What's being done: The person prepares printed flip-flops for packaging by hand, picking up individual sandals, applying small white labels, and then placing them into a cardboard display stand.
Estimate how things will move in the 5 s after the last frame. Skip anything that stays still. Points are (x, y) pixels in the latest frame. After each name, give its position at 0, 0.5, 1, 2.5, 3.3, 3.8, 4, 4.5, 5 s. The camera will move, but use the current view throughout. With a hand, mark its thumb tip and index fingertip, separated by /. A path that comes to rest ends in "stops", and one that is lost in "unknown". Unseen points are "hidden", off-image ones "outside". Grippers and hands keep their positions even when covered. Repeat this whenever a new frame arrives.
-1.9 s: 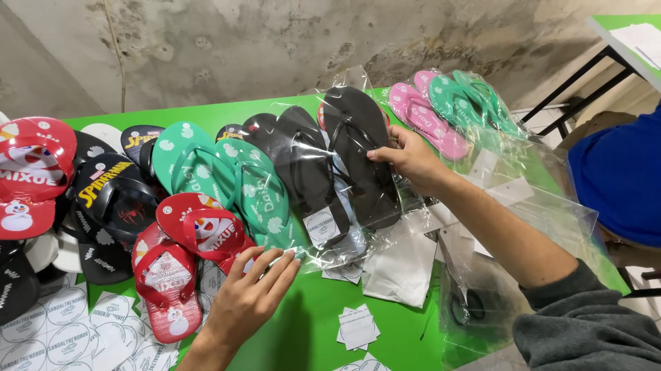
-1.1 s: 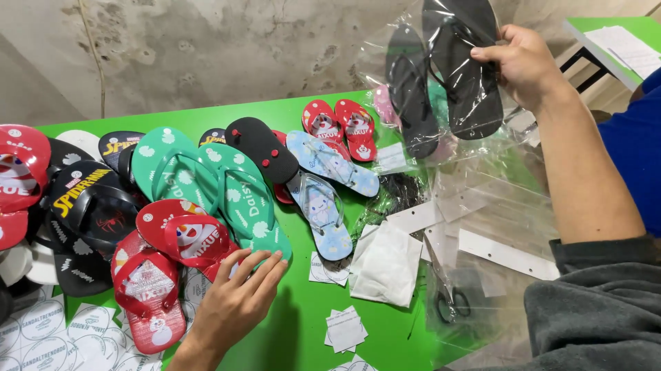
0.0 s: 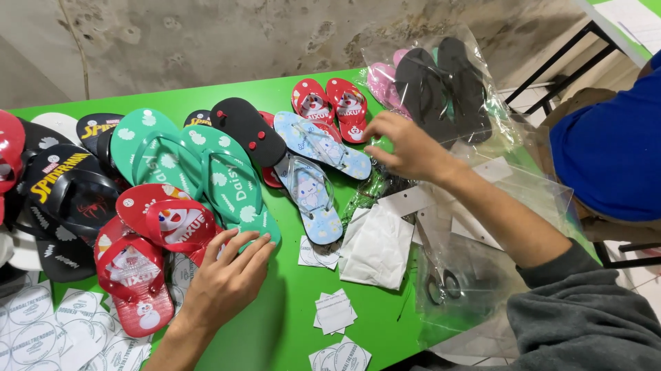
light blue printed flip-flop (right foot): (310, 198) (302, 196) (316, 155) (348, 261) (311, 286) (305, 286) (313, 270) (313, 270) (313, 288)
light blue printed flip-flop (left foot): (322, 145) (296, 138) (324, 109) (354, 206) (328, 237) (327, 258) (287, 292) (276, 302) (268, 295)
left hand: (263, 255)/(271, 244) (266, 260)/(271, 253) (294, 293)/(300, 277) (306, 310)/(309, 285) (285, 275)/(275, 244) (285, 278)/(282, 254) (246, 270)/(255, 245) (249, 260)/(244, 242) (242, 251)/(235, 239)
right hand: (365, 150)/(364, 145) (315, 174)/(319, 161) (335, 129)/(338, 127) (379, 234)/(378, 229) (333, 272)/(332, 261) (339, 293)/(328, 265) (304, 341)/(282, 307) (304, 338)/(285, 328) (341, 274)/(336, 251)

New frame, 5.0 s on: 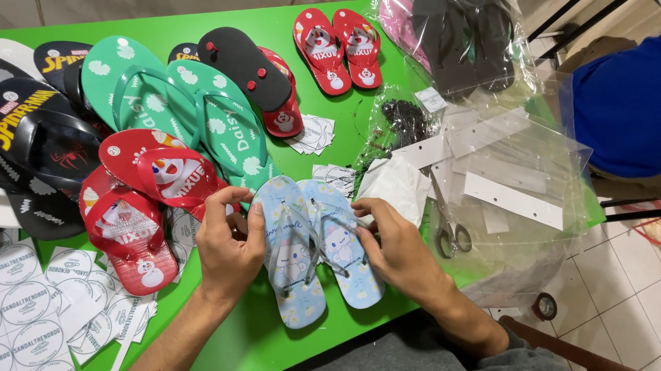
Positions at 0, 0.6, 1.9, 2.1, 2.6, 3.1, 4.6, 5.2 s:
light blue printed flip-flop (right foot): (342, 244) (358, 240) stops
light blue printed flip-flop (left foot): (289, 251) (299, 254) (311, 253) stops
white tissue: (396, 189) (396, 189) (396, 189) (396, 189) (396, 189) (396, 189) (377, 169) (320, 184)
left hand: (253, 206)/(244, 193) (281, 219)/(276, 198) (293, 234)/(292, 214) (295, 235)/(294, 215) (293, 233)/(290, 214) (316, 261)/(307, 233) (345, 311)/(358, 256) (347, 305)/(356, 253)
right hand: (358, 229)/(353, 206) (384, 194)/(376, 188) (351, 151)/(349, 150) (360, 139)/(361, 138) (404, 116)/(409, 114) (347, 219)/(341, 218) (392, 165)/(390, 155) (322, 191)/(322, 188)

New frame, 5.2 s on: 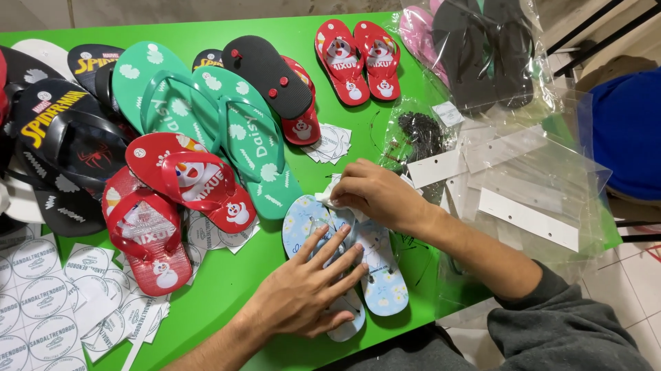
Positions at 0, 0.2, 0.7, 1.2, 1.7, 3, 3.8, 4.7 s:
white tissue: (336, 196) (335, 191) (328, 192) (332, 181) (332, 174) (337, 195) (330, 184) (331, 181)
left hand: (357, 318)/(367, 266) (357, 316)/(367, 262) (359, 312)/(369, 258) (360, 305)/(370, 257) (361, 306)/(371, 258) (365, 306)/(372, 257) (354, 275)/(369, 256) (353, 277)/(370, 257)
right hand: (336, 202)/(336, 199) (335, 195)/(339, 188) (336, 197)/(331, 189) (331, 198)/(336, 180) (329, 182)/(339, 178) (339, 200)/(343, 193) (334, 190)/(341, 187) (334, 185)/(341, 182)

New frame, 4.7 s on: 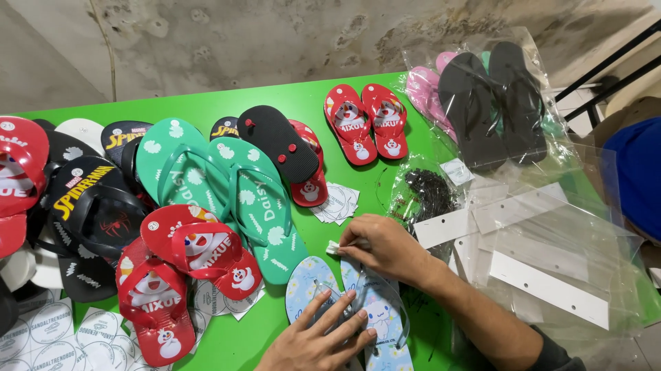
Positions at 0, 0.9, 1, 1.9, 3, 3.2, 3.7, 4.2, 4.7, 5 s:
white tissue: (335, 248) (337, 247) (336, 239) (341, 259) (338, 243) (338, 272) (344, 254) (366, 275) (380, 298) (382, 293)
left hand: (357, 353)/(374, 331) outside/(375, 331) stops
right hand: (339, 251)/(346, 247) (340, 251)/(345, 248) (336, 243)/(344, 240) (345, 261)/(346, 255) (339, 246)/(346, 244) (340, 273)/(342, 269) (346, 253)/(349, 247) (356, 270)/(361, 267) (366, 277)/(362, 266) (364, 278)/(372, 272)

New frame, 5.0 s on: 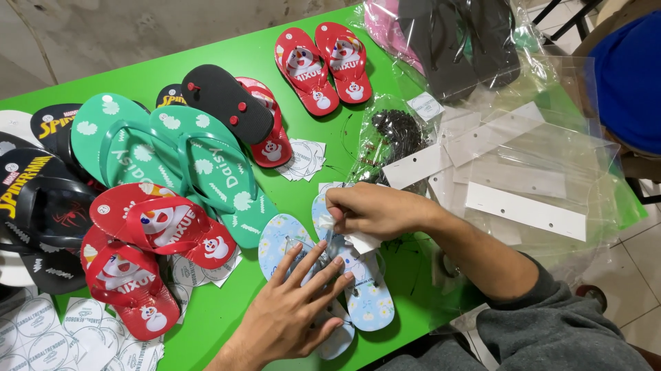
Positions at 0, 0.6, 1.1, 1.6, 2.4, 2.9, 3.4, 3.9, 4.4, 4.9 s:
white tissue: (356, 239) (349, 231) (348, 226) (319, 212) (325, 196) (344, 212) (363, 232) (363, 199) (373, 203) (329, 196)
left hand: (345, 322)/(354, 274) (343, 323)/(353, 277) (341, 321)/(349, 273) (340, 321)/(347, 275) (340, 320)/(347, 272) (341, 319)/(348, 273) (341, 319)/(349, 272) (339, 320)/(349, 272) (334, 312)/(336, 265) (286, 271)/(271, 269)
right hand: (337, 227)/(344, 220) (372, 255)/(357, 226) (336, 231)/(340, 214) (317, 222)/(308, 210) (318, 195)/(314, 196) (334, 220)/(328, 222) (361, 249)/(359, 242) (345, 201)/(345, 201) (339, 176)/(346, 172) (321, 198)/(317, 195)

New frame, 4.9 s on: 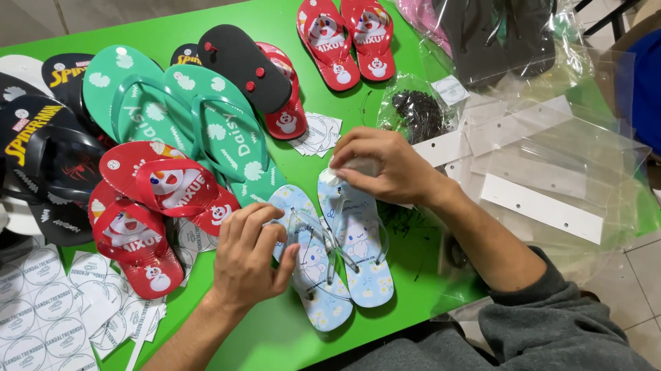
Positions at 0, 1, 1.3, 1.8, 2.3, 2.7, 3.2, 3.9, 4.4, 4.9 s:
light blue printed flip-flop (left foot): (312, 259) (320, 261) (323, 261) (325, 258) stops
white tissue: (346, 171) (319, 212) (327, 204) (337, 215) (337, 222) (336, 200) (364, 149) (367, 147) (357, 144) (366, 141)
left hand: (296, 243)/(280, 240) (312, 245)/(300, 214) (312, 245)/(300, 225) (319, 250)/(302, 224) (318, 249)/(304, 225) (318, 250)/(303, 225) (334, 315)/(350, 288) (339, 287)/(343, 280) (323, 262)/(317, 263) (322, 252)/(314, 255)
right hand: (337, 173)/(333, 169) (331, 216)/(319, 214) (328, 212)/(323, 209) (338, 224)/(335, 225) (335, 230)/(336, 228) (329, 205)/(328, 204) (362, 143)/(359, 144) (375, 143)/(369, 140) (354, 135)/(365, 114) (332, 259)/(334, 237)

